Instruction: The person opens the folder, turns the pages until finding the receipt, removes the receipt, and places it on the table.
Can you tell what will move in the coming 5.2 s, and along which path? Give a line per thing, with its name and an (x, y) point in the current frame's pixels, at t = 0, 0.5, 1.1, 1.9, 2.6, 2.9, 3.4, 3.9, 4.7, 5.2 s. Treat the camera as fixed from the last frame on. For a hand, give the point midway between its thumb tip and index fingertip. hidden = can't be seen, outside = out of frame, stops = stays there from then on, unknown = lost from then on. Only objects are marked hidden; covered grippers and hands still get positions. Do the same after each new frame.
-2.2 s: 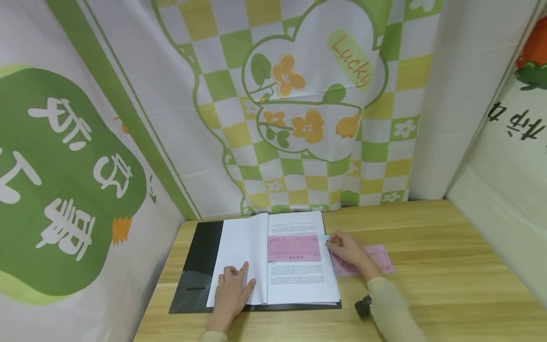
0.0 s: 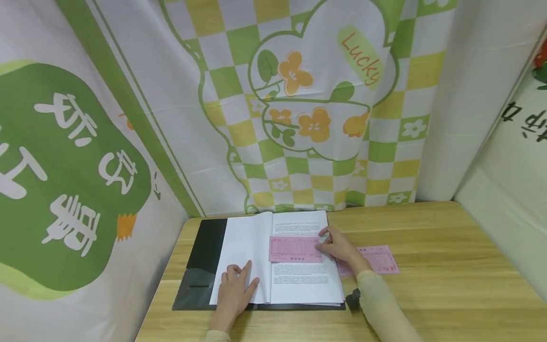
pink receipt: (296, 250) (296, 249) (296, 249) (296, 249) (299, 246) (300, 250) (302, 253) (302, 253) (307, 246) (310, 245)
right hand: (321, 240) (321, 242) (321, 241) (323, 238) (326, 237) (325, 238) (324, 237) (324, 240) (327, 234) (331, 232)

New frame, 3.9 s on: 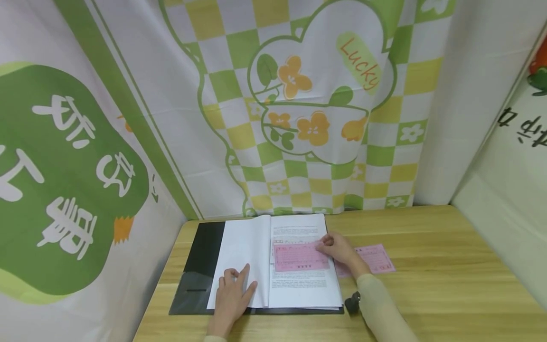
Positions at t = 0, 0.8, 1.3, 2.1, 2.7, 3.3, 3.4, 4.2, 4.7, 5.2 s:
pink receipt: (301, 256) (305, 249) (309, 248) (323, 250) (336, 252) (351, 252) (353, 253) (367, 258) (370, 262) (370, 262)
right hand: (322, 243) (325, 237) (330, 235) (344, 234) (355, 237) (369, 236) (372, 237) (387, 243) (392, 247) (392, 248)

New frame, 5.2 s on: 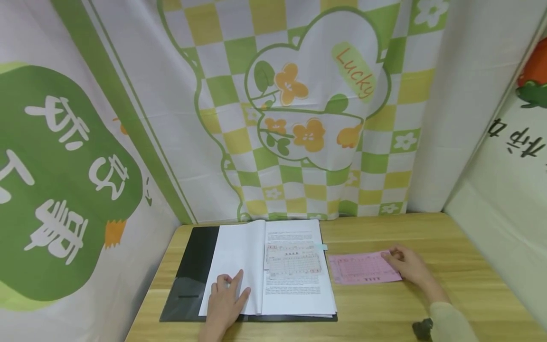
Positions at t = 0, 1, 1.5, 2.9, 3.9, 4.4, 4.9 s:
right hand: (386, 254) (389, 253) (384, 244) (327, 245) (320, 250) (318, 254) (318, 255)

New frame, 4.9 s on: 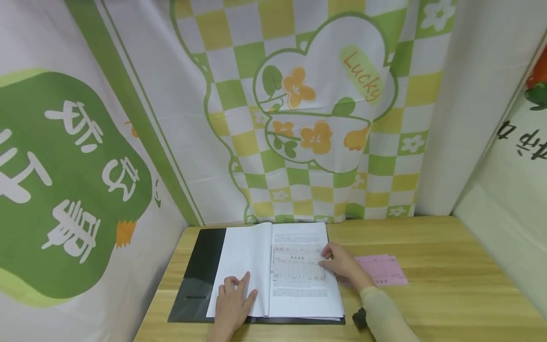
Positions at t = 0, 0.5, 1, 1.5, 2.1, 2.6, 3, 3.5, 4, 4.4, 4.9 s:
white receipt: (298, 263) (298, 263) (298, 263) (297, 263) (297, 262) (301, 262) (309, 261) (328, 260) (341, 265) (352, 269) (361, 271)
right hand: (325, 258) (323, 257) (322, 257) (322, 256) (322, 257) (324, 251) (331, 248) (351, 248) (364, 253) (377, 257) (384, 260)

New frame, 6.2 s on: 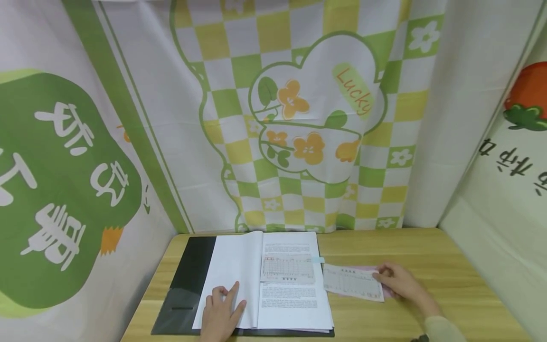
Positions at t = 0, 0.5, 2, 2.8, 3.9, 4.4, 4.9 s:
right hand: (376, 274) (376, 274) (359, 260) (322, 258) (313, 260) stops

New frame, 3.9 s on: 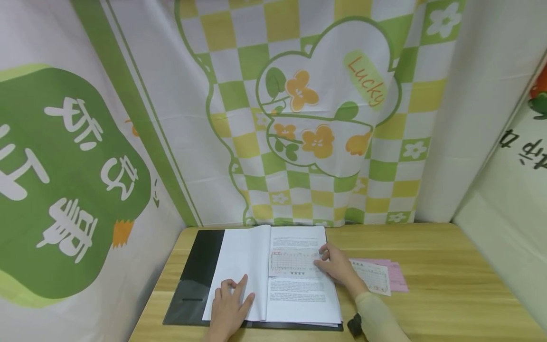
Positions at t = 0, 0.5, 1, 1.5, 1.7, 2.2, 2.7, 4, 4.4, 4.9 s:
white receipt: (296, 262) (295, 262) (296, 262) (296, 262) (296, 262) (296, 262) (296, 263) (319, 260) (328, 262) (347, 266)
right hand: (321, 255) (320, 254) (320, 255) (320, 254) (320, 254) (319, 254) (318, 256) (342, 248) (352, 250) (371, 256)

